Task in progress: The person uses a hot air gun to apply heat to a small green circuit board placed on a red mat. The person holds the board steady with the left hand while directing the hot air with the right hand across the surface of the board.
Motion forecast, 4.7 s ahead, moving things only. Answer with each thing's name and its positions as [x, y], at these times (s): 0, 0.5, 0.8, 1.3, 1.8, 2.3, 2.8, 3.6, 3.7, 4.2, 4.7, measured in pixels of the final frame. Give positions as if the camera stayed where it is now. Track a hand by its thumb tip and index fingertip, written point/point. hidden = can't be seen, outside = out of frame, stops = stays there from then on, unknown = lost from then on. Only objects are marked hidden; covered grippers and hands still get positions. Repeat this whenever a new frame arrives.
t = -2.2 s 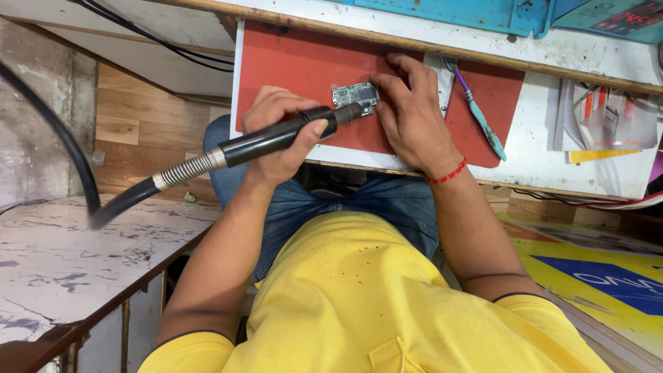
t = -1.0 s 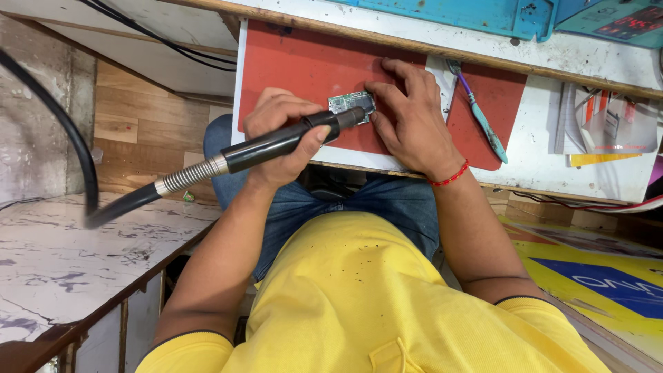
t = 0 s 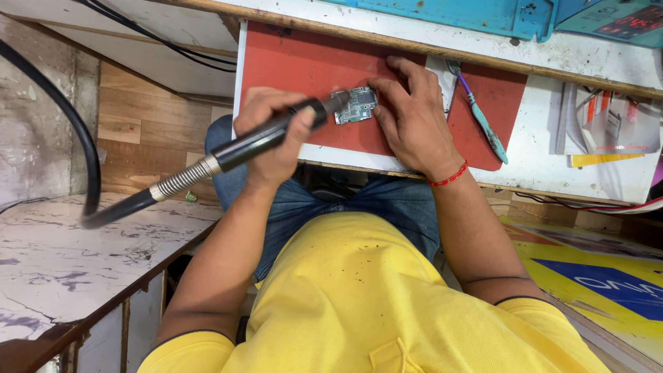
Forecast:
black hot air gun: [259, 140] [256, 138] [266, 143] [271, 147] [264, 145] [256, 141] [253, 138] [265, 144] [255, 139] [257, 137] [261, 140]
left hand: [312, 112]/[298, 102] [313, 109]/[300, 99] [325, 121]/[312, 108] [329, 131]/[315, 114] [326, 126]/[311, 108] [314, 113]/[303, 102] [309, 109]/[298, 97] [327, 131]/[315, 114] [311, 109]/[300, 100] [311, 108]/[299, 100] [317, 117]/[304, 105]

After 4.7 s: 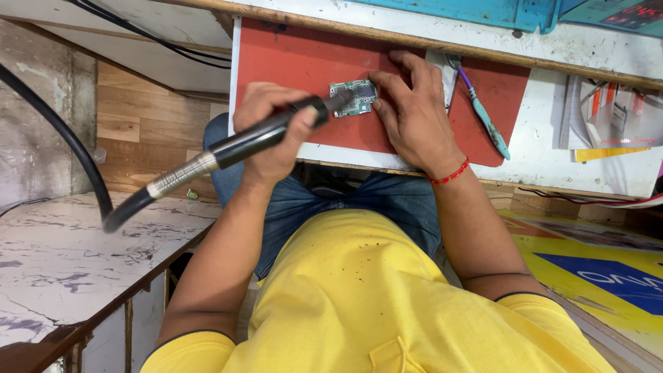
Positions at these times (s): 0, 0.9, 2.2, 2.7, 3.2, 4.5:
left hand: [314, 115]/[301, 102] [316, 116]/[302, 102] [317, 112]/[304, 102] [313, 110]/[301, 99] [322, 127]/[310, 115] [315, 120]/[302, 104]

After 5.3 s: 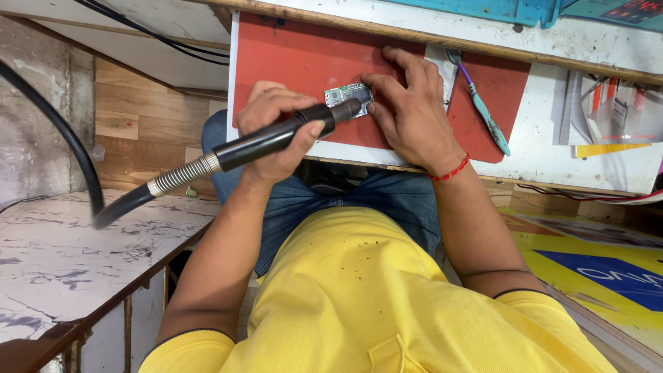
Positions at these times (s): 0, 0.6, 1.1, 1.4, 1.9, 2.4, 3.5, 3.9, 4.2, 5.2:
black hot air gun: [261, 143] [257, 137] [258, 138] [262, 142] [259, 143] [253, 138] [255, 136] [250, 132] [261, 140] [264, 137]
small green circuit board: [348, 98] [353, 95] [355, 95] [347, 101] [354, 88] [354, 78] [355, 97] stops
left hand: [324, 127]/[310, 109] [316, 111]/[301, 97] [320, 120]/[307, 104] [324, 127]/[311, 107] [321, 121]/[305, 105] [313, 118]/[300, 101] [318, 119]/[308, 104] [313, 113]/[303, 98] [327, 128]/[312, 108] [321, 116]/[307, 99]
right hand: [372, 108]/[366, 78] [374, 103]/[373, 72] [376, 101]/[372, 71] [370, 110]/[364, 81] [372, 101]/[378, 74] [355, 112]/[369, 64] [380, 100]/[371, 71] stops

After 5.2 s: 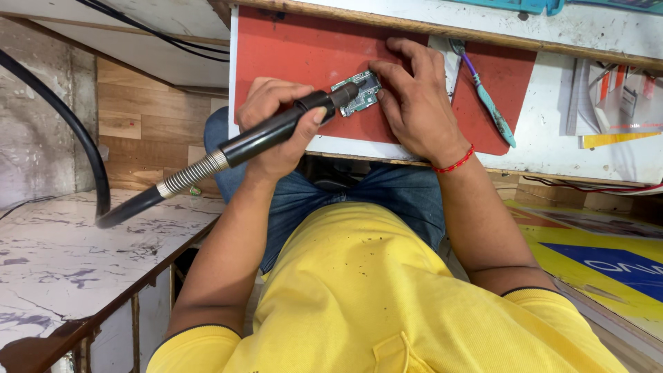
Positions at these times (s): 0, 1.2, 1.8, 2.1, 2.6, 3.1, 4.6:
black hot air gun: [266, 134] [272, 135] [262, 133] [253, 138] [258, 139] [263, 134] [256, 131]
left hand: [323, 111]/[309, 94] [338, 122]/[319, 94] [322, 106]/[304, 87] [314, 114]/[304, 99] [319, 117]/[308, 104] [323, 112]/[311, 98] [311, 98]/[296, 84]
right hand: [382, 95]/[371, 65] [382, 94]/[373, 65] [383, 93]/[372, 64] [380, 110]/[364, 68] [379, 96]/[370, 64] stops

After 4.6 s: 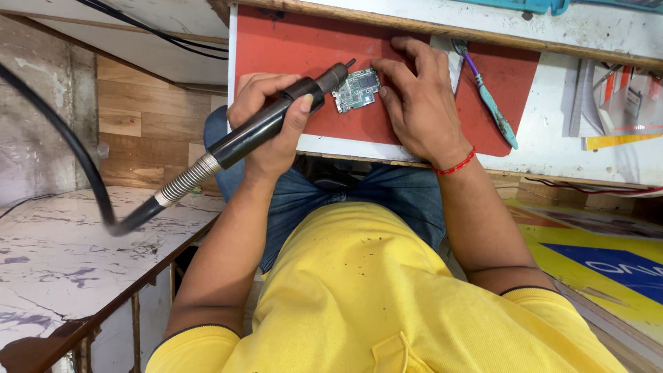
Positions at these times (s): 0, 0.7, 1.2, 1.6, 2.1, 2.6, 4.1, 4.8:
black hot air gun: [256, 131] [251, 131] [256, 134] [254, 129] [253, 131] [259, 134] [264, 141] [267, 141]
left hand: [311, 97]/[296, 83] [308, 98]/[297, 89] [317, 110]/[302, 94] [309, 98]/[295, 85] [311, 104]/[298, 92] [321, 113]/[306, 96] [325, 119]/[312, 102] [327, 123]/[314, 105]
right hand: [384, 92]/[376, 63] [369, 104]/[369, 61] [388, 82]/[379, 55] [387, 87]/[374, 58] stops

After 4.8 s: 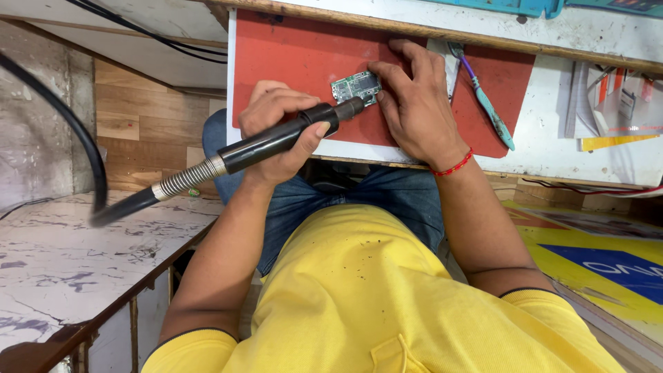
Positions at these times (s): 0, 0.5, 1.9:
black hot air gun: [266, 144] [263, 141] [252, 135]
left hand: [325, 126]/[313, 108] [326, 126]/[315, 107] [311, 105]/[297, 92]

